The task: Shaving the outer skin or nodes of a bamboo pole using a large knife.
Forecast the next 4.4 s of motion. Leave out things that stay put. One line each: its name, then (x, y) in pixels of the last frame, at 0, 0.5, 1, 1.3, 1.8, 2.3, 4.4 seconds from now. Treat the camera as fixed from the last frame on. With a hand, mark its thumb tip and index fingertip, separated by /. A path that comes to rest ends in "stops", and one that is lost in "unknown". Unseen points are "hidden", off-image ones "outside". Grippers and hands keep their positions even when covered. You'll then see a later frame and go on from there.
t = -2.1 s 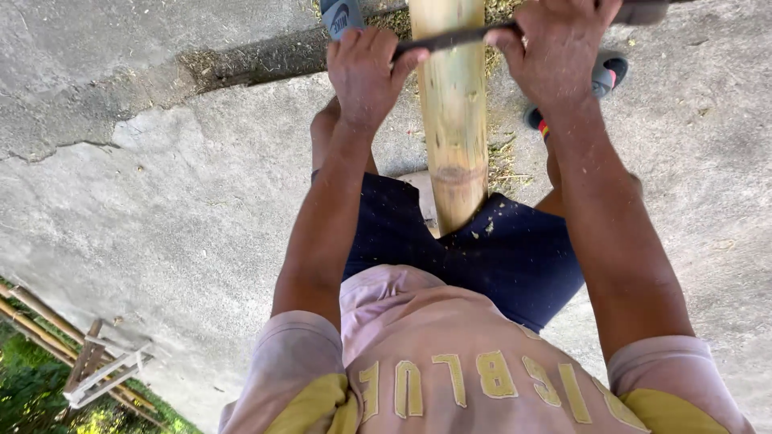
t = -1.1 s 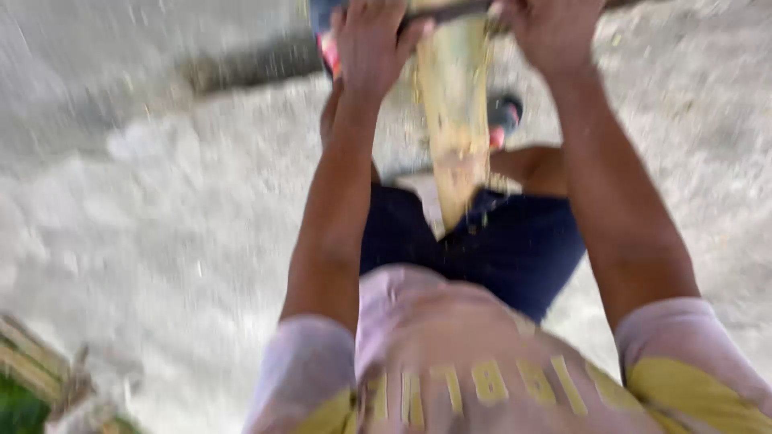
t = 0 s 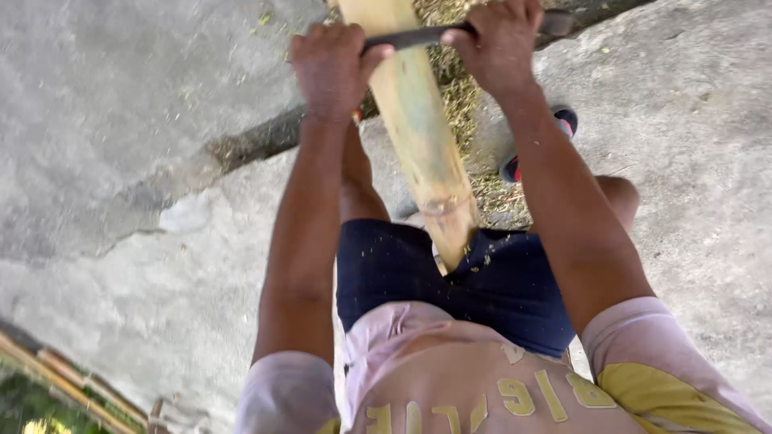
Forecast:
large dark-handled knife: (442, 34) (387, 14) (438, 130) (460, 177) (429, 106) (452, 171) hidden
left hand: (392, 54)/(354, 56) (361, 22)/(331, 11) (407, 147)/(374, 148) (423, 192)/(394, 197) (390, 125)/(356, 129) (415, 191)/(387, 199) unknown
right hand: (438, 45)/(467, 48) (420, 23)/(426, 15) (445, 130)/(462, 125) (464, 175)/(480, 170) (436, 109)/(453, 102) (454, 172)/(473, 168) unknown

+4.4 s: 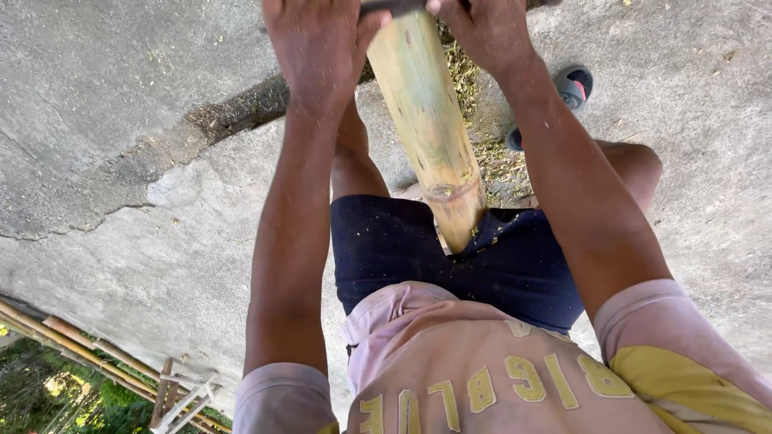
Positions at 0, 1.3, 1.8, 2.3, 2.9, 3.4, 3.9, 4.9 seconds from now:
large dark-handled knife: hidden (544, 31) (530, 29) (478, 54) outside (431, 15) (437, 103) (461, 136)
thick pale bamboo pole: (422, 102) (407, 69) (407, 56) (386, 15) (390, 5) (417, 55) stops

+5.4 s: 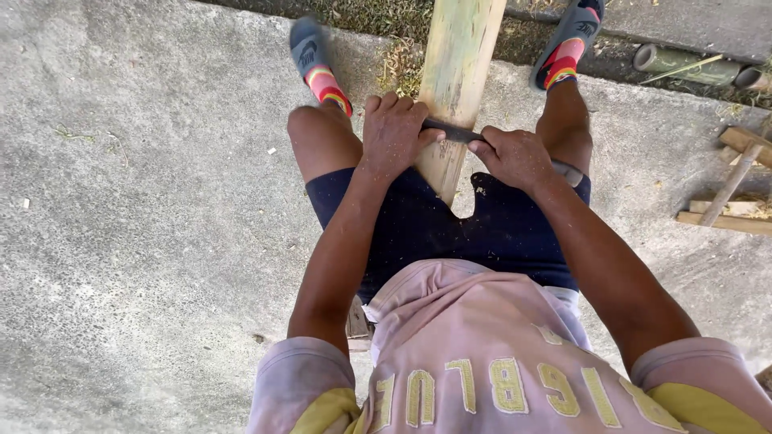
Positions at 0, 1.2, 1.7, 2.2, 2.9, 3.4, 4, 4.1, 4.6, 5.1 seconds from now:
large dark-handled knife: (473, 136) hidden outside (480, 117) (477, 121) outside outside outside (489, 80) (482, 111)

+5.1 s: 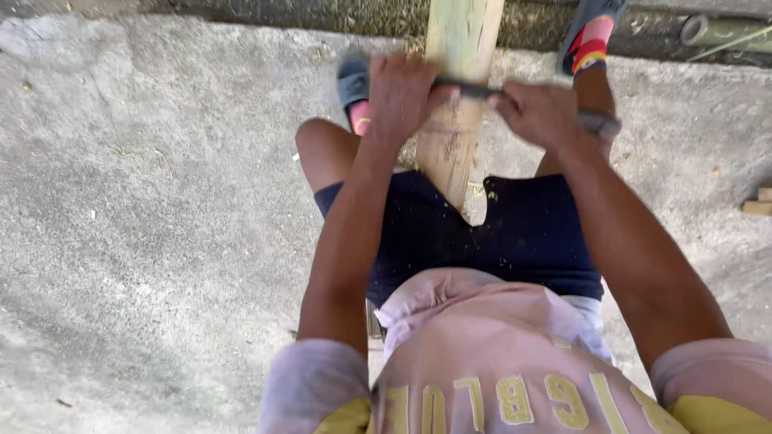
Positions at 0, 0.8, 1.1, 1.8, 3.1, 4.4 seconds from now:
large dark-handled knife: (492, 94) (488, 117) (488, 73) (485, 84) (475, 78) (471, 102)
left hand: (460, 97)/(431, 82) (456, 113)/(429, 99) (456, 84)/(426, 69) (449, 87)/(423, 69) (436, 85)/(409, 69) (431, 99)/(407, 89)
right hand: (486, 107)/(509, 110) (484, 122)/(506, 124) (484, 91)/(511, 97) (481, 97)/(505, 100) (464, 86)/(494, 87) (460, 103)/(486, 104)

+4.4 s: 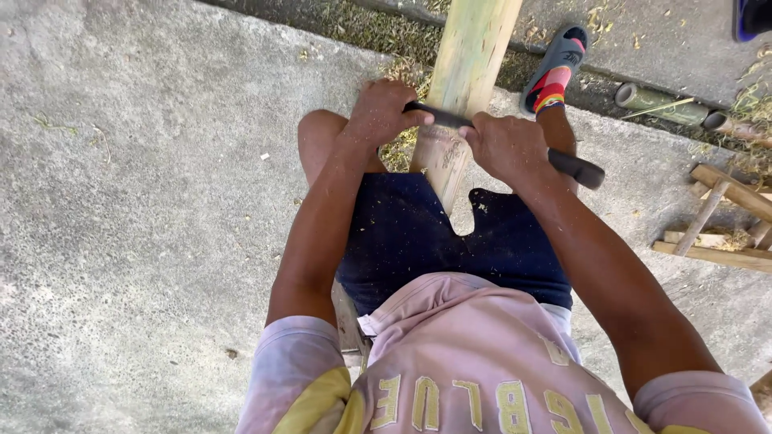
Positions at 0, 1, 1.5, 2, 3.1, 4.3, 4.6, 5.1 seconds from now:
large dark-handled knife: (470, 125) outside outside outside outside outside outside outside
thick pale bamboo pole: (469, 66) (469, 66) (469, 66) (469, 66) (473, 6) outside outside outside
left hand: (433, 118)/(409, 107) outside unknown
right hand: (462, 124)/(484, 129) outside/(538, 13) unknown

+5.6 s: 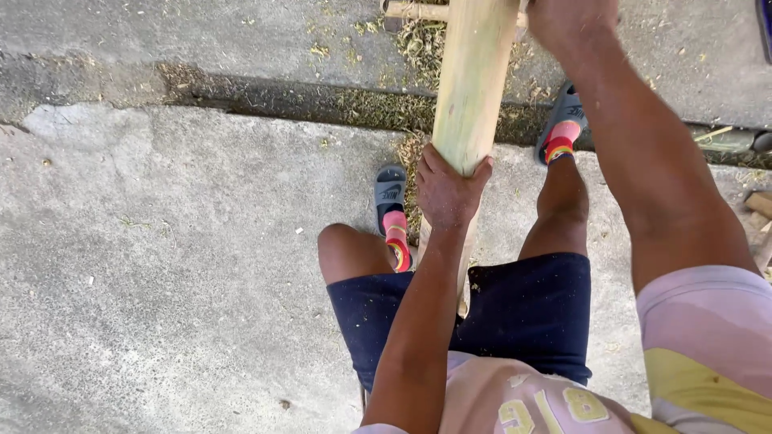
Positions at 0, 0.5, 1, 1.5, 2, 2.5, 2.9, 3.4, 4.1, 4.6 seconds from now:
large dark-handled knife: (496, 26) (503, 25) (494, 36) (525, 25) (520, 22) outside outside outside outside outside
right hand: (534, 4)/(537, 8) (524, 42)/(533, 48) (519, 54)/(522, 62) (515, 46)/(527, 64) outside/(513, 16) outside/(519, 19) outside/(503, 22) outside/(515, 25) outside/(516, 20) outside/(513, 13)

